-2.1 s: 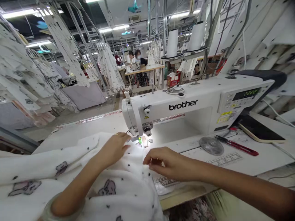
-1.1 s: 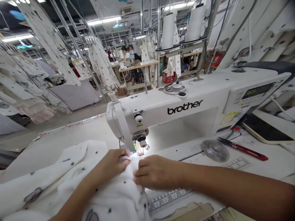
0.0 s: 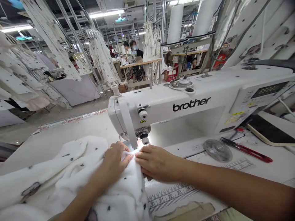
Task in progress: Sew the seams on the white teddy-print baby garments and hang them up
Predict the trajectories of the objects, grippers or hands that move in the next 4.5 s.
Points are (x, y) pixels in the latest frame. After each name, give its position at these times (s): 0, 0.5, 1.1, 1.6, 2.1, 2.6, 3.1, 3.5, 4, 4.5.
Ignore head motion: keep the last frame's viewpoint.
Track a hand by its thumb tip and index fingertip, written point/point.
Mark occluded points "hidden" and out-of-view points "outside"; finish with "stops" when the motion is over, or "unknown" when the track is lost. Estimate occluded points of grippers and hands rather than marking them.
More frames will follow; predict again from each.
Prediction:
right hand: (139, 170)/(138, 164) (139, 162)/(140, 158) (141, 157)/(140, 156) (143, 156)/(143, 155) (144, 159)/(144, 156) (149, 206)/(150, 194) (148, 190)/(152, 181) (145, 193)/(148, 185) (141, 164)/(138, 158) (142, 164)/(134, 156)

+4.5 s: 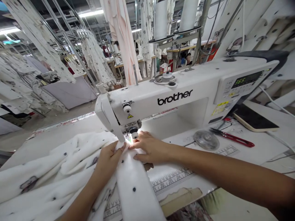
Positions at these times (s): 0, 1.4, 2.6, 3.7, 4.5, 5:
large white teddy-print garment: (74, 175) (81, 175) (67, 202) (51, 220) (58, 217) (61, 214)
left hand: (126, 144)/(123, 153) (127, 164)/(136, 155) (123, 172)/(122, 154) outside outside outside
right hand: (136, 159)/(129, 152) (140, 157)/(134, 152) outside outside outside outside

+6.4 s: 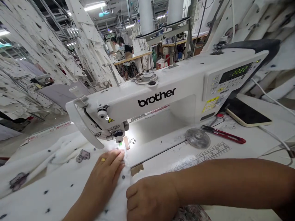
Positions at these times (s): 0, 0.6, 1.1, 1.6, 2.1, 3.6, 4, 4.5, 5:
large white teddy-print garment: (65, 181) (58, 184) (58, 183) (58, 182) (56, 182) (56, 177) (60, 177) (55, 178) (51, 175)
left hand: (120, 163)/(125, 153) (114, 161)/(123, 151) (111, 165)/(124, 154) (111, 166)/(125, 155) (110, 163)/(123, 154) (120, 161)/(119, 165) (118, 163)/(124, 159) (113, 167)/(124, 157) (113, 156)/(122, 150)
right hand: outside (132, 199)/(137, 199) (129, 184)/(134, 187) (126, 170)/(129, 175) (126, 159)/(130, 163) (132, 161)/(129, 166) (134, 162)/(132, 165) (127, 163)/(124, 158) (126, 158)/(122, 150)

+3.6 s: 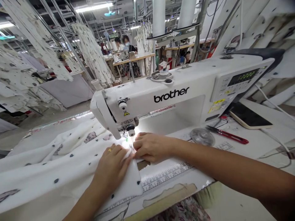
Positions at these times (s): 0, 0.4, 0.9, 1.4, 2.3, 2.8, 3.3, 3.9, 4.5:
large white teddy-print garment: (69, 166) (73, 166) (68, 167) (63, 164) (61, 159) (63, 165) (60, 161) (59, 164) (61, 162)
left hand: (128, 154)/(127, 159) (126, 157)/(131, 153) (121, 160)/(131, 152) (121, 150)/(128, 145) (113, 156)/(122, 151) (124, 164)/(131, 164) (121, 154)/(128, 152) (126, 156)/(132, 156) (117, 154)/(127, 144)
right hand: (140, 156)/(136, 160) (141, 157)/(139, 160) (135, 157)/(132, 152) (134, 153)/(129, 145) (139, 169)/(137, 165) (140, 172)/(139, 170) (136, 161)/(134, 156) (136, 158)/(137, 155) (134, 156)/(130, 146)

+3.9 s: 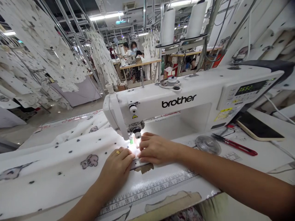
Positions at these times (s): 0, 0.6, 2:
large white teddy-print garment: (69, 160) (70, 158) outside
left hand: (131, 158)/(136, 158) (121, 155)/(131, 146) (107, 146)/(107, 137)
right hand: (141, 161)/(141, 158) (138, 158)/(134, 148) unknown

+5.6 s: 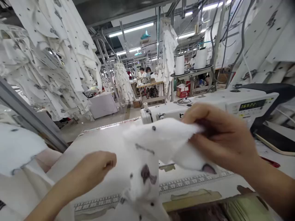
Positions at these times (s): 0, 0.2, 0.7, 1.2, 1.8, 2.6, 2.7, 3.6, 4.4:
ruffled white teddy-print garment piece: (152, 157) (157, 148) (164, 139) (154, 162) (144, 184) hidden hidden hidden hidden
small flat white dotted fabric panel: hidden hidden hidden hidden (115, 146) (136, 155) (134, 154) (134, 150) (131, 144)
left hand: (114, 170)/(115, 172) (131, 189)/(136, 154) (158, 199)/(159, 188) unknown
right hand: (184, 132)/(184, 132) (182, 118)/(182, 119) (180, 102)/(191, 100) unknown

